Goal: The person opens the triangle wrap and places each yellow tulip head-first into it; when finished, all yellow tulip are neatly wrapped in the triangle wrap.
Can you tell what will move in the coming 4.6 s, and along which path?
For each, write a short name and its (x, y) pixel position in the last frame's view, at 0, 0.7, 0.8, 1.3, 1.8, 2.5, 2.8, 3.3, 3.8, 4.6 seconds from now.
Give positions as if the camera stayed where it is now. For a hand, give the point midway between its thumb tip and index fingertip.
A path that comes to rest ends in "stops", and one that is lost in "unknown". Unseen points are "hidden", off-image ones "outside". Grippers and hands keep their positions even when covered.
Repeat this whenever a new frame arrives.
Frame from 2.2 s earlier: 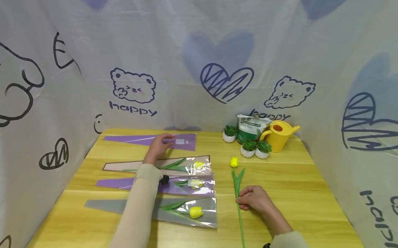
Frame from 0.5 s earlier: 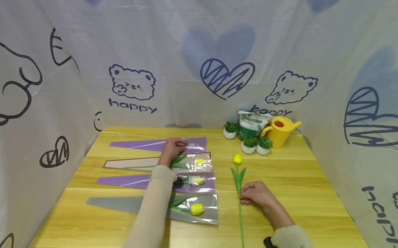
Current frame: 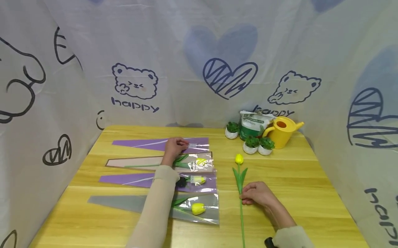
yellow tulip: (241, 200) (241, 200) (241, 200) (241, 199) (242, 193) (249, 167) (255, 158) (261, 146) (254, 139) (233, 140)
right hand: (237, 191) (237, 191) (237, 191) (237, 191) (238, 186) (245, 162) (247, 157) (250, 146) (242, 138) (226, 140)

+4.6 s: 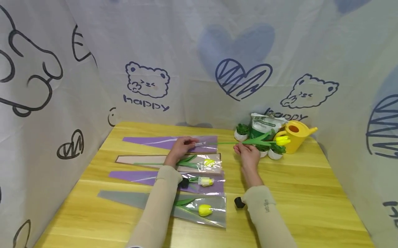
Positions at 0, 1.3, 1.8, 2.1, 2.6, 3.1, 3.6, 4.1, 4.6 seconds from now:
yellow tulip: (243, 143) (221, 145) (218, 143) stops
right hand: (236, 142) (219, 144) (217, 144) (215, 143) (217, 146) (222, 146) (245, 138) (243, 142) (243, 143)

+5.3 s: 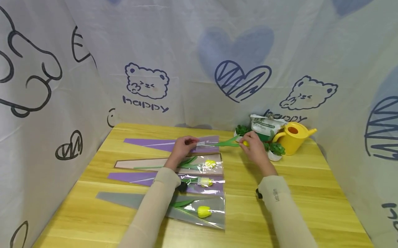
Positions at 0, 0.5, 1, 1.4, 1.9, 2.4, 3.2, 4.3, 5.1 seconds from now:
yellow tulip: (208, 145) (203, 146) (198, 146) (196, 146) (194, 145) (193, 145) (185, 145) (179, 146) (177, 146)
right hand: (236, 143) (231, 143) (227, 145) (224, 145) (221, 145) (229, 140) (221, 142) (216, 146) (216, 145)

